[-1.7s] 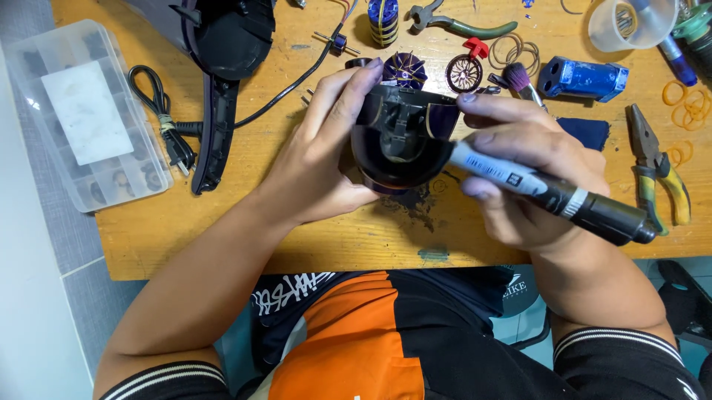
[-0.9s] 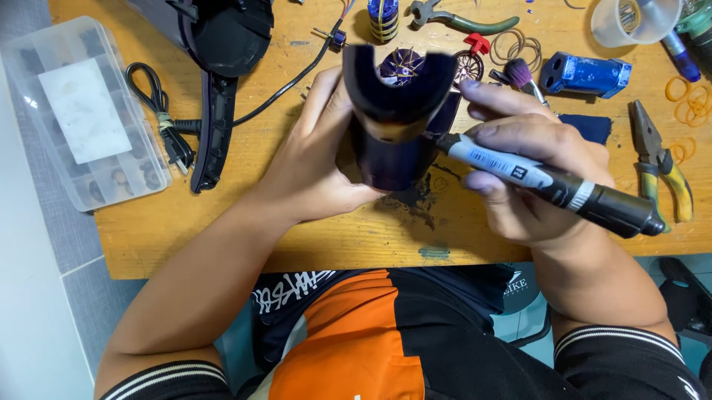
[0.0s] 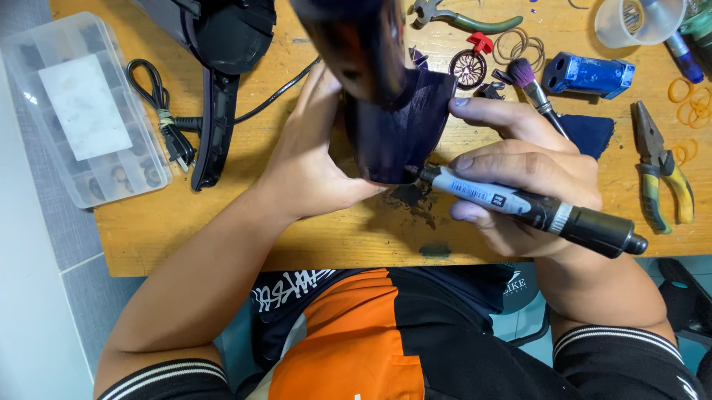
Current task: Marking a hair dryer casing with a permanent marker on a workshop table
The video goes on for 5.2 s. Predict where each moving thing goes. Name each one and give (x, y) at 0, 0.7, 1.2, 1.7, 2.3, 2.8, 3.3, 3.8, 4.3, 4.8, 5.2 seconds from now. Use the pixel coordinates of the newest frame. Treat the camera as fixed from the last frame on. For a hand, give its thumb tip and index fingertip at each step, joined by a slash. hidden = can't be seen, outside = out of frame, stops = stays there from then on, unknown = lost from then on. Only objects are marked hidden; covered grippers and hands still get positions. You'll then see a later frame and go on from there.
dark purple hair dryer rear casing with handle: (384, 100) (400, 99) (400, 107) (394, 139) (373, 144) (375, 145) (375, 146) (373, 147) (375, 139) stops
black permanent marker with light blue label: (531, 208) (538, 190) (541, 194) (544, 194) (581, 188) (576, 192) (584, 194) (577, 197) (575, 200) (589, 203) (602, 202)
left hand: (403, 168)/(377, 65) (401, 179)/(353, 42) (398, 178)/(357, 51) (399, 177)/(370, 70) (409, 190)/(384, 81) (409, 184)/(383, 83) (411, 186)/(388, 84) (408, 192)/(392, 81) (405, 195)/(389, 86) (405, 188)/(394, 93) (406, 187)/(391, 82)
right hand: (457, 207)/(461, 169) (467, 186)/(473, 151) (466, 188)/(473, 158) (468, 188)/(476, 160) (511, 177)/(528, 136) (500, 182)/(517, 140) (505, 183)/(523, 140) (498, 186)/(519, 143) (493, 187)/(512, 154) (499, 187)/(519, 151) (521, 187)/(541, 145)

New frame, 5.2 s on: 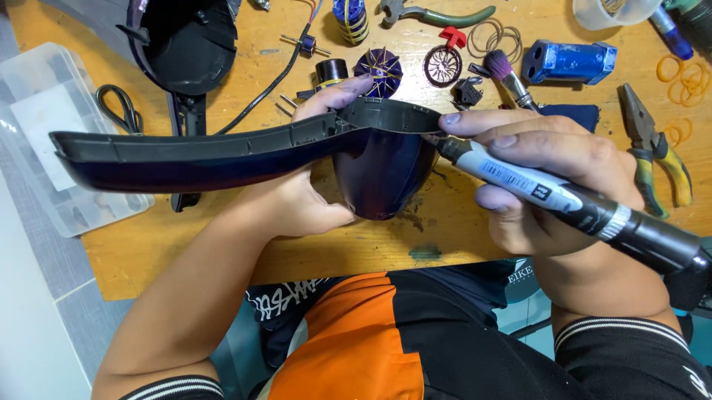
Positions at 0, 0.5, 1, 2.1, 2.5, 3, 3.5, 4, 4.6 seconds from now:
dark purple hair dryer rear casing with handle: (345, 147) (346, 145) (339, 129) (333, 113) (332, 110) (330, 108) (330, 109) stops
black permanent marker with light blue label: (570, 207) (567, 212) (529, 228) (505, 240) (505, 241) (502, 240) (509, 238) (505, 237) (492, 236)
left hand: (383, 195)/(356, 90) (383, 190)/(352, 88) (378, 191)/(345, 80) (377, 192)/(326, 70) (379, 188)/(328, 68) (378, 189)/(322, 63) stops
right hand: (488, 194)/(506, 148) (481, 197)/(496, 159) (450, 216)/(466, 172) (439, 236)/(438, 191) (433, 238)/(436, 192) (432, 242)/(431, 194) (430, 236)/(438, 193) (432, 235)/(437, 192) (425, 238)/(428, 191)

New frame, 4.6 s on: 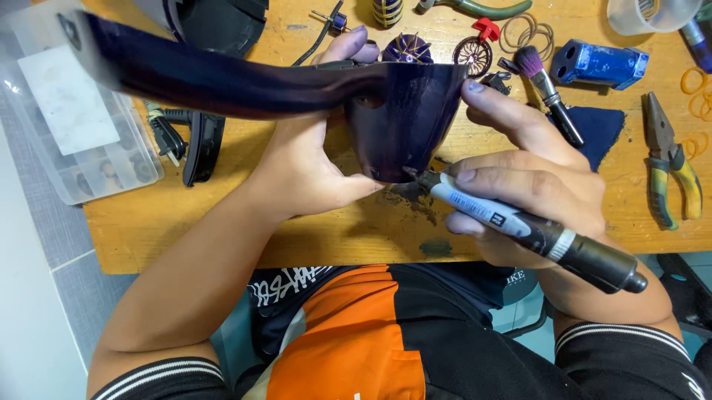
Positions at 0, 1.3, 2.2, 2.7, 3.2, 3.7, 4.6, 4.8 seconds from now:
dark purple hair dryer rear casing with handle: (359, 96) (372, 112) (377, 120) (373, 114) (370, 111) (374, 116) (374, 128) (375, 131)
black permanent marker with light blue label: (527, 230) (554, 213) (586, 194) (557, 208) (544, 220) (588, 184) (595, 197) (595, 200)
left hand: (404, 173)/(359, 38) (403, 180)/(383, 58) (404, 185)/(392, 68) (403, 186)/(388, 57) (399, 182)/(380, 52) (403, 184)/(386, 58) (402, 181)/(402, 71) (404, 182)/(400, 69)
right hand: (456, 228)/(461, 180) (478, 211)/(476, 172) (496, 178)/(509, 140) (481, 204)/(484, 167) (470, 220)/(471, 177) (511, 168)/(527, 131) (508, 182)/(524, 143) (506, 186)/(527, 147)

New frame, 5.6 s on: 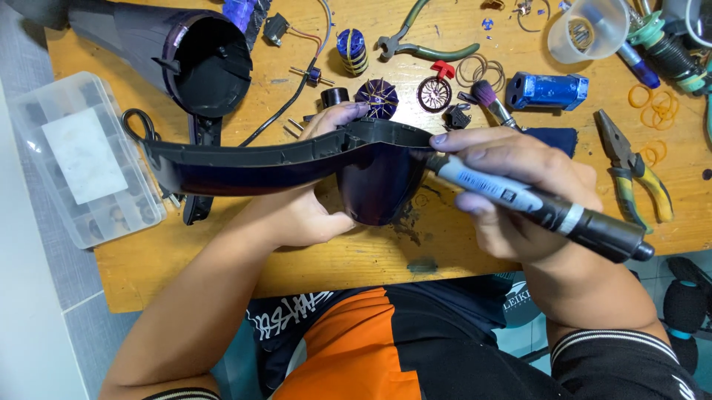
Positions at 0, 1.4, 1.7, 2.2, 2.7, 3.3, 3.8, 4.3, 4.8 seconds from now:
black permanent marker with light blue label: (536, 206) (553, 210) (547, 207) (545, 210) (535, 219) (538, 213) (528, 220) (519, 220) (521, 224)
right hand: (464, 199)/(474, 162) (479, 199)/(487, 166) (474, 197)/(482, 161) (470, 201)/(480, 169) (459, 210)/(473, 176) (466, 204)/(482, 166) (454, 211)/(467, 179) (449, 215)/(457, 184) (449, 215)/(453, 186)

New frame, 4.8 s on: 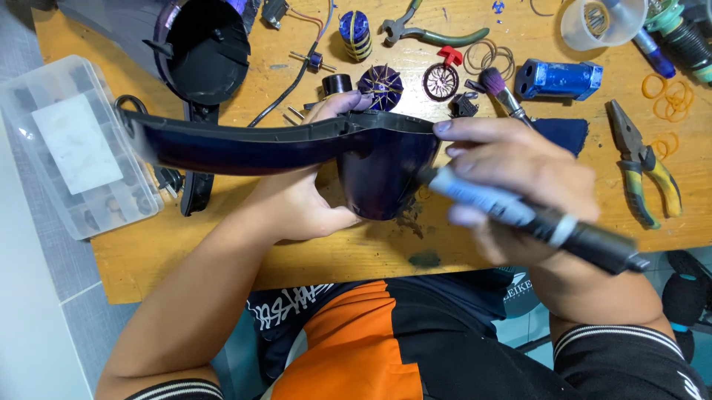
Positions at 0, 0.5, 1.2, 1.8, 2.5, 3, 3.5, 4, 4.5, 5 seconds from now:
dark purple hair dryer rear casing with handle: (349, 148) (350, 147) (349, 146) (348, 143) (347, 139) (347, 133) (347, 129) (348, 130) (345, 118) (341, 111)
black permanent marker with light blue label: (532, 220) (540, 216) (536, 224) (539, 217) (519, 231) (527, 225) (513, 228) (519, 227) (519, 225) (511, 227)
left hand: (383, 205)/(363, 101) (380, 204)/(361, 99) (382, 204)/(362, 100) (381, 202)/(357, 94) (380, 200)/(353, 89) (379, 206)/(345, 89) (382, 200)/(349, 84) (383, 202)/(347, 84) (381, 200)/(341, 85) (383, 199)/(353, 102)
right hand: (457, 209)/(461, 179) (462, 203)/(474, 175) (459, 214)/(467, 183) (462, 203)/(475, 169) (439, 228)/(450, 188) (453, 215)/(457, 191) (443, 221)/(448, 185) (444, 219)/(453, 185) (446, 217)/(455, 180) (442, 224)/(451, 183)

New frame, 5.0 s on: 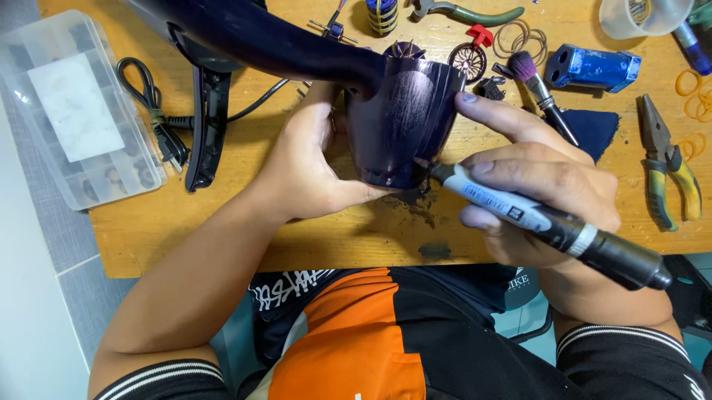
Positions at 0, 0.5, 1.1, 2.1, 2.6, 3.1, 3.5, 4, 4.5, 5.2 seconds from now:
dark purple hair dryer rear casing with handle: (364, 89) (365, 88) (362, 90) (364, 89) (364, 91) (362, 90) (364, 95) (366, 104) (365, 104) (367, 113)
black permanent marker with light blue label: (546, 224) (548, 223) (528, 235) (549, 225) (556, 226) (537, 237) (551, 220) (568, 214) (566, 215) (580, 209)
left hand: (402, 187)/(377, 79) (401, 185)/(376, 77) (403, 182)/(377, 85) (400, 184)/(375, 92) (399, 186)/(377, 93) (398, 183)/(383, 121) (398, 184)/(377, 108) (400, 188)/(378, 66) (395, 184)/(364, 59) (396, 187)/(375, 67)
right hand: (469, 216)/(482, 173) (470, 212)/(480, 174) (449, 230)/(461, 186) (470, 217)/(478, 173) (477, 214)/(487, 174) (458, 232)/(467, 189) (473, 208)/(480, 173) (488, 199)/(496, 169) (488, 200)/(494, 170) (491, 191)/(507, 159)

